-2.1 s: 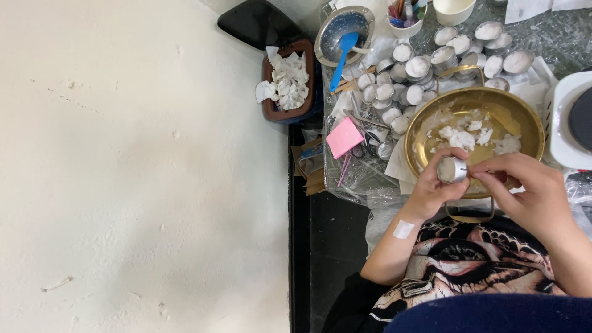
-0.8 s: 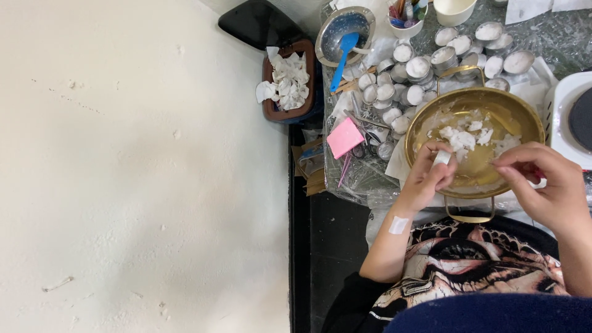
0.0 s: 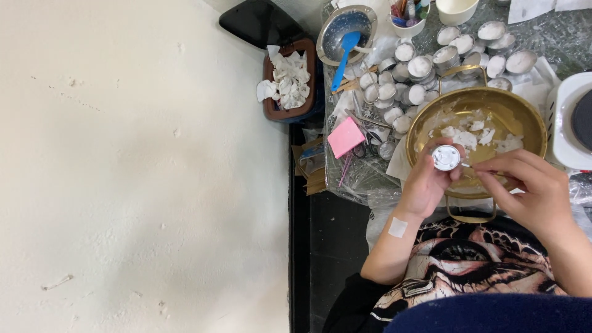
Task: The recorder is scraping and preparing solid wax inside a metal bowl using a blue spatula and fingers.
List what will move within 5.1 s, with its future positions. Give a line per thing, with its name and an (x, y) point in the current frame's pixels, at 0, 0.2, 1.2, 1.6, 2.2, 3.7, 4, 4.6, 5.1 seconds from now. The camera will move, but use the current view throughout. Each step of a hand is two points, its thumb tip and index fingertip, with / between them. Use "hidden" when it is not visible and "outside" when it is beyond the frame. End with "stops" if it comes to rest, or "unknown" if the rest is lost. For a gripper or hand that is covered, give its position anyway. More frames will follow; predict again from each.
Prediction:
small aluminum tealight cup: (446, 157) (451, 159) (462, 165) (462, 173) (444, 160) (447, 169) (447, 169) (451, 173) (443, 166)
left hand: (425, 157)/(447, 150) (437, 163)/(449, 147) (460, 177)/(463, 150) (455, 178)/(466, 158) (459, 176)/(441, 144) (458, 182)/(448, 160) (460, 182)/(448, 161) (465, 185)/(455, 164) (456, 181)/(443, 153)
right hand: (483, 174)/(482, 165) (484, 172)/(485, 166) (489, 166)/(490, 160) (484, 172)/(482, 163) (482, 168)/(467, 144) (474, 179)/(477, 170) (474, 178)/(478, 173) (476, 173)/(479, 167) (483, 169)/(482, 153)

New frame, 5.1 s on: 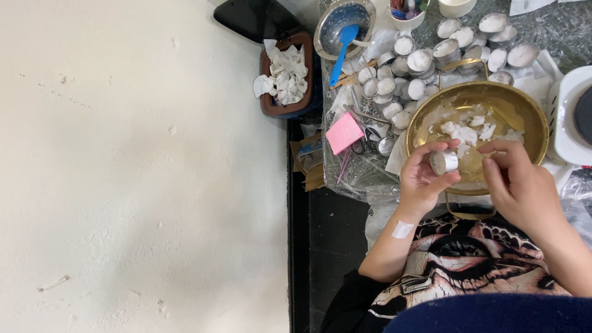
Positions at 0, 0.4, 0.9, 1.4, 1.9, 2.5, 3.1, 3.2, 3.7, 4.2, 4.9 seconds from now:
small aluminum tealight cup: (444, 162) (448, 160) (450, 162) (451, 163) (456, 168) (459, 160) (460, 160) (460, 160) (456, 162) (460, 161) (448, 160)
left hand: (458, 177)/(444, 148) (463, 173)/(449, 143) (464, 175)/(448, 150) (466, 176)/(451, 152) (473, 185)/(463, 160) (469, 177)/(460, 149) (466, 175)/(458, 155) (467, 175)/(459, 154) (466, 175)/(455, 151) (461, 176)/(457, 151) (435, 172)/(453, 146)
right hand: (485, 165)/(484, 148) (476, 171)/(475, 162) (475, 175)/(480, 165) (477, 176)/(482, 167) (478, 172)/(486, 167) (482, 174)/(487, 168) (479, 174)/(485, 170) (479, 174)/(484, 170) (494, 162)/(497, 153) (486, 171)/(484, 160) (484, 163)/(494, 161)

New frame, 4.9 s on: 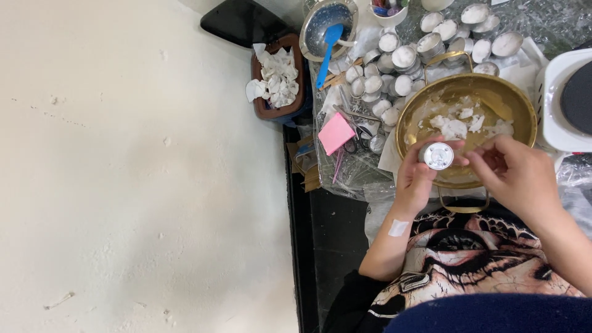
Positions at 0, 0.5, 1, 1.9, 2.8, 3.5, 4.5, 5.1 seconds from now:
small aluminum tealight cup: (437, 155) (442, 157) (437, 156) (440, 159) (442, 163) (444, 160) (437, 155) (453, 156)
left hand: (424, 168)/(441, 142) (423, 164)/(441, 140) (419, 160)/(437, 145) (422, 160)/(435, 154) (420, 161)/(440, 161) (435, 165)/(452, 149) (446, 170)/(419, 129) (454, 171)/(442, 146)
right hand: (474, 157)/(483, 153) (494, 156)/(500, 147) (480, 159)/(479, 144) (467, 173)/(472, 167) (467, 174)/(463, 166) (471, 169)/(468, 162) (491, 156)/(493, 152) (474, 160)/(469, 136)

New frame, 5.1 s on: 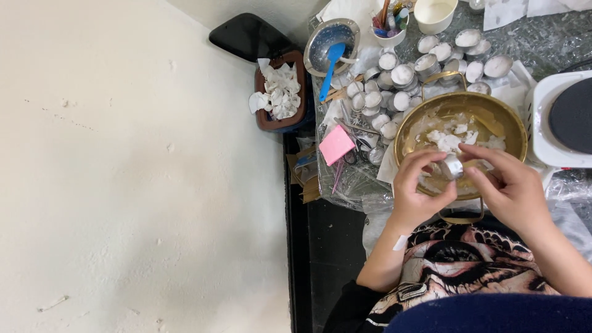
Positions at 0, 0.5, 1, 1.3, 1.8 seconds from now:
left hand: (451, 181)/(440, 156) (460, 184)/(443, 160) (457, 187)/(436, 167) (455, 189)/(432, 176) (453, 182)/(442, 159)
right hand: (470, 171)/(466, 148) (466, 177)/(459, 160) (468, 179)/(459, 168) (463, 184)/(455, 173) (460, 177)/(462, 161)

